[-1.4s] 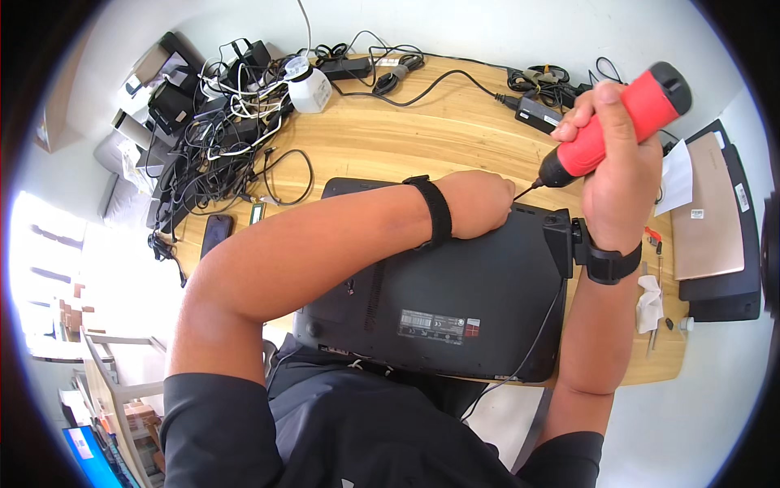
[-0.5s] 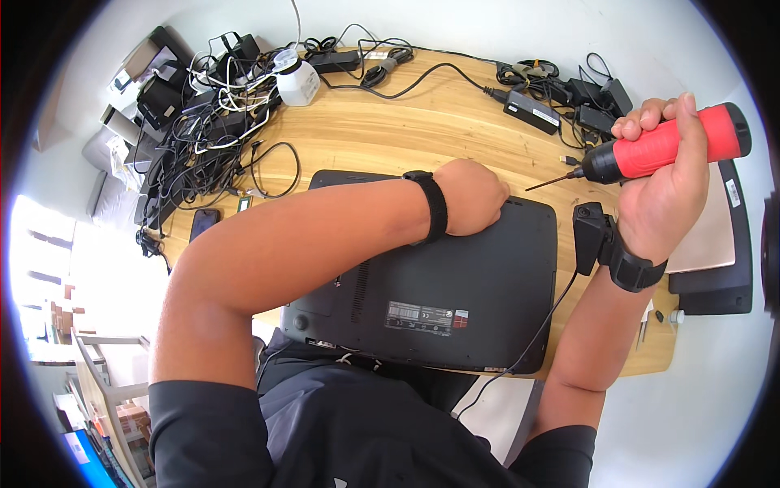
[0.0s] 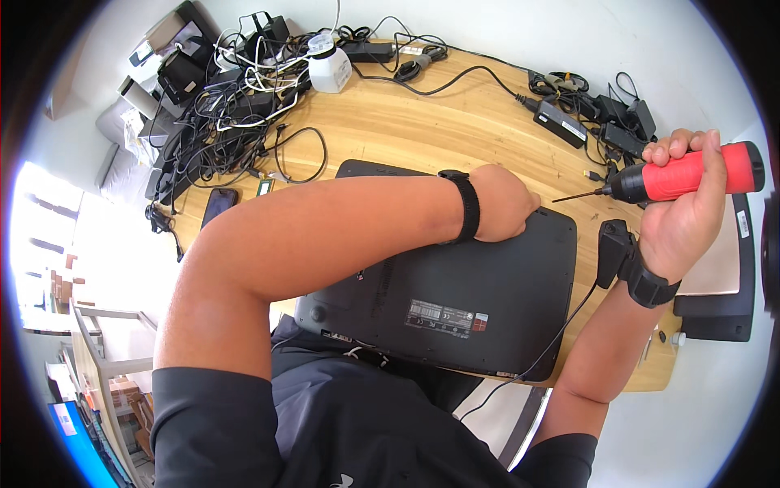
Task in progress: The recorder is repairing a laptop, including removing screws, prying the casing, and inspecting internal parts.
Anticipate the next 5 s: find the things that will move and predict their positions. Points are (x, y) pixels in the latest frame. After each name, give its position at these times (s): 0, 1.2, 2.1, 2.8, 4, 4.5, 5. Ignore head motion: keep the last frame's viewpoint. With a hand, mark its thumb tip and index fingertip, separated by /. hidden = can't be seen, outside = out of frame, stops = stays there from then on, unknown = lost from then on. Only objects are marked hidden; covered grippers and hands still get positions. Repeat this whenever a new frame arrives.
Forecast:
red and black electric screwdriver: (682, 174) (646, 164) (487, 83) (476, 81) (474, 70) (497, 77) (546, 66)
left hand: (519, 218)/(513, 207) (270, 226)/(273, 223) (265, 231)/(267, 226) (254, 222)/(264, 220) (404, 176)/(401, 174) (430, 177)/(429, 178) (432, 182)/(425, 176)
right hand: (710, 134)/(693, 147) (667, 120)/(649, 132) (475, 17)/(485, 51) (461, 22)/(473, 51) (452, 20)/(460, 38) (485, 17)/(486, 38) outside/(541, 28)

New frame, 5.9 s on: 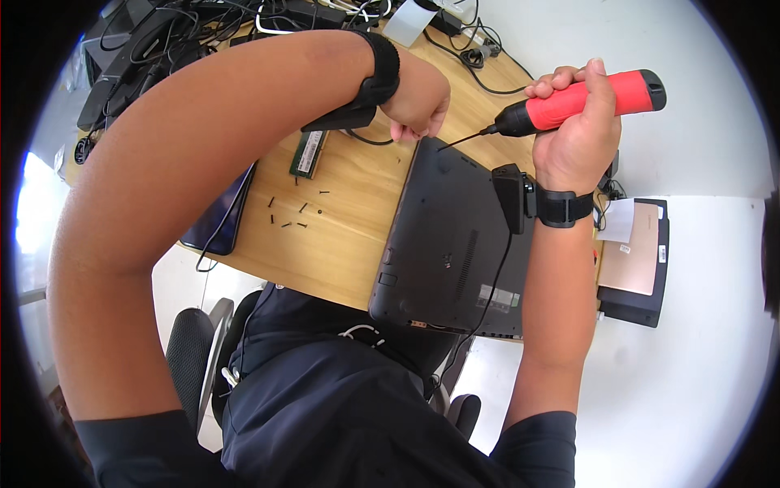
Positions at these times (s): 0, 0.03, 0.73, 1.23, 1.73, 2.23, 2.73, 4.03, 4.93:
red and black electric screwdriver: (576, 102) (576, 102) (567, 100) (569, 99) (570, 102) (576, 100) (579, 99) (502, 122) (511, 124)
dark smartphone: (223, 213) (223, 213) (223, 213) (223, 213) (195, 176) hidden hidden (184, 157) (184, 157)
left hand: (420, 125)/(418, 132) (419, 125)/(417, 132) (286, 180)/(285, 165) (274, 164)/(260, 155) (190, 257)/(210, 217) (331, 168)/(332, 145) (430, 151)/(423, 144) (265, 182)/(259, 175) (365, 334)/(375, 271)
right hand: (595, 61)/(574, 69) (594, 60)/(574, 69) (587, 61)/(575, 73) (591, 62)/(578, 74) (600, 64)/(582, 71) (593, 61)/(580, 73) (595, 61)/(574, 71) (497, 140)/(506, 125) (541, 308)/(552, 291)

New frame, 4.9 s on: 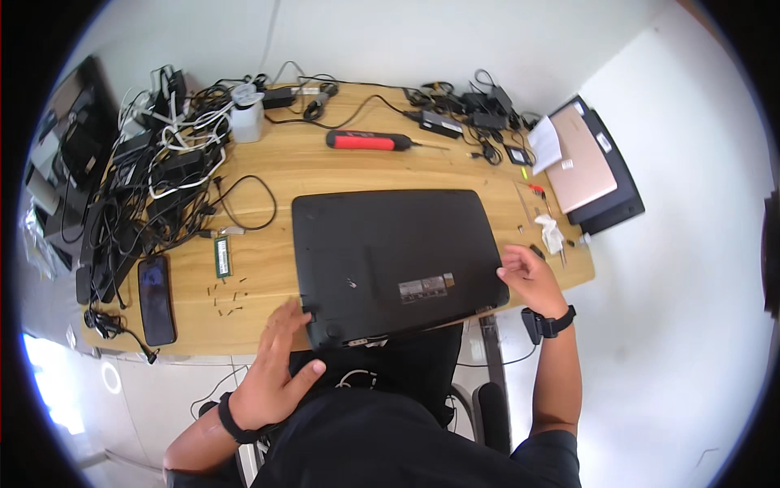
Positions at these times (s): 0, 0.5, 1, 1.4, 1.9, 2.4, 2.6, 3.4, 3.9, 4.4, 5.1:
black ASUS laptop: (397, 262) (390, 262) (386, 265) (388, 235) (398, 205) (412, 252) (408, 261) (397, 273) (413, 282) (393, 256) (393, 257)
left hand: (317, 367)/(302, 317) (312, 322)/(285, 284) (324, 321)/(296, 284) (319, 275)/(293, 250) (302, 255)/(272, 228) (352, 355)/(284, 286) (362, 362)/(301, 299) (354, 364)/(299, 325) (292, 258)/(241, 223) (292, 51)/(285, 76) (347, 370)/(307, 324)
right hand: (497, 271)/(504, 249) (492, 298)/(496, 258) (503, 259)/(496, 239) (480, 238)/(473, 235) (509, 226)/(507, 209) (514, 235)/(524, 233) (514, 247)/(520, 241) (485, 330)/(513, 269) (485, 328)/(500, 280) (489, 326)/(501, 281) (554, 218)/(550, 213)

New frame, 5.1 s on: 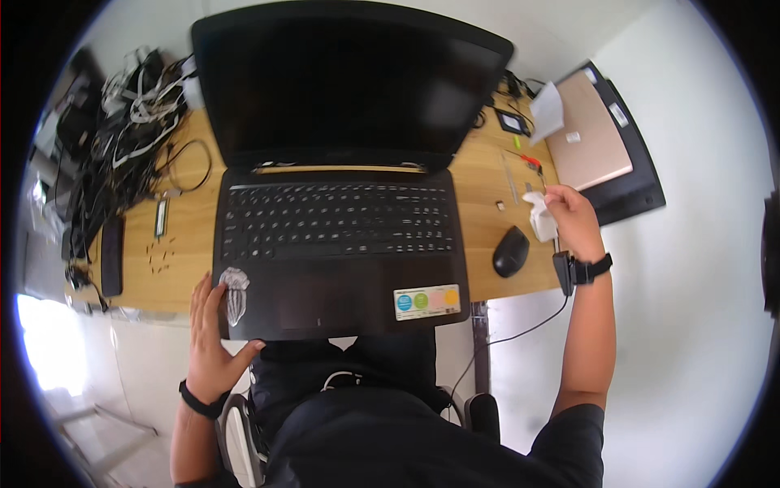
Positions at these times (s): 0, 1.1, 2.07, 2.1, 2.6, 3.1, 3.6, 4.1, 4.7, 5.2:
black ASUS laptop: (341, 226) (291, 228) (273, 278) (272, 278) (265, 279) (227, 277) (224, 269) (212, 251) (186, 227) (171, 220)
thin metal pry tool: hidden hidden (312, 365) (311, 364) (317, 346) (258, 329) (244, 303) (235, 270) (214, 240) (195, 239)
left hand: (258, 341)/(219, 285) (281, 344)/(220, 278) (255, 359)/(227, 304) (250, 356)/(228, 301) (215, 316)/(241, 281) (197, 311)/(215, 270) (197, 304)/(214, 252) (182, 278)/(207, 221) (170, 253)/(196, 213) (168, 247)/(194, 215)
right hand: (548, 198)/(544, 192) (557, 152)/(555, 157) (318, 364)/(310, 365) (316, 363)/(309, 363) (322, 346)/(313, 344) (267, 324)/(242, 328) (261, 304)/(228, 304) (255, 272)/(216, 270) (228, 243)/(196, 240) (212, 240)/(176, 240)

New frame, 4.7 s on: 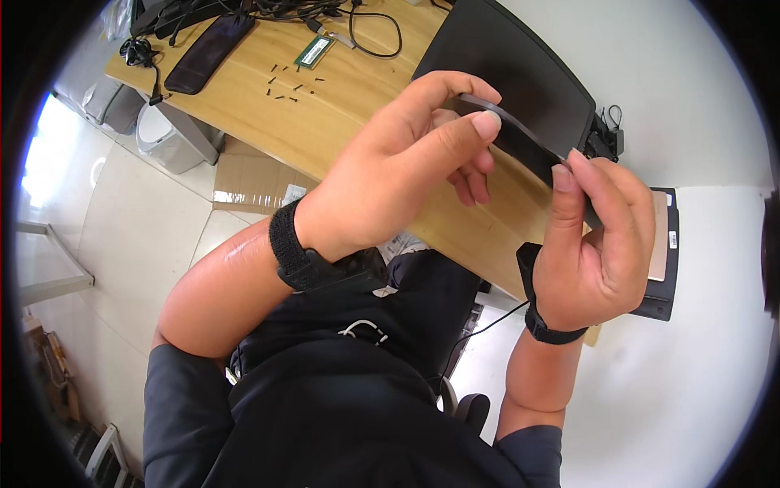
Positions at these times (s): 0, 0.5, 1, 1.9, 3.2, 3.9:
black ASUS laptop: (518, 116) (504, 93) (503, 98) (515, 140) (538, 171) (533, 175)
thin metal pry tool: (563, 161) (551, 144) (533, 152) (494, 201) (515, 238) (529, 254)
left hand: (491, 118)/(495, 104) (500, 114)/(497, 106) (480, 129)/(496, 111) (456, 185)/(467, 147) (419, 207)/(447, 151) (374, 185)/(411, 133)
right hand: (549, 168)/(566, 151) (539, 153)/(553, 132) (540, 162)/(540, 145) (490, 208)/(503, 200) (516, 250)/(530, 239) (529, 264)/(541, 258)

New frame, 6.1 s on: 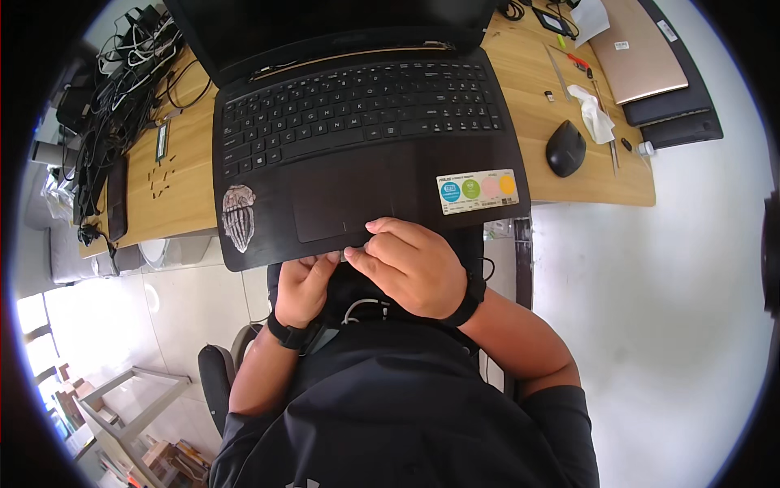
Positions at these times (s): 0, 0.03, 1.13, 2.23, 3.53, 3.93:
black ASUS laptop: (363, 122) (364, 122) (355, 141) (347, 188) (365, 146) (368, 145)
thin metal pry tool: (344, 255) (344, 255) (394, 270) (423, 235) (427, 235) (443, 236)
left hand: (328, 257)/(333, 236) (327, 256)/(333, 236) (342, 251)/(361, 239) (338, 235)/(358, 223) (354, 248)/(371, 230) (369, 242)/(381, 230)
right hand: (368, 268)/(352, 250) (368, 268)/(352, 250) (402, 277)/(404, 270) (433, 232)/(426, 236) (430, 236)/(441, 232) (452, 232)/(455, 235)

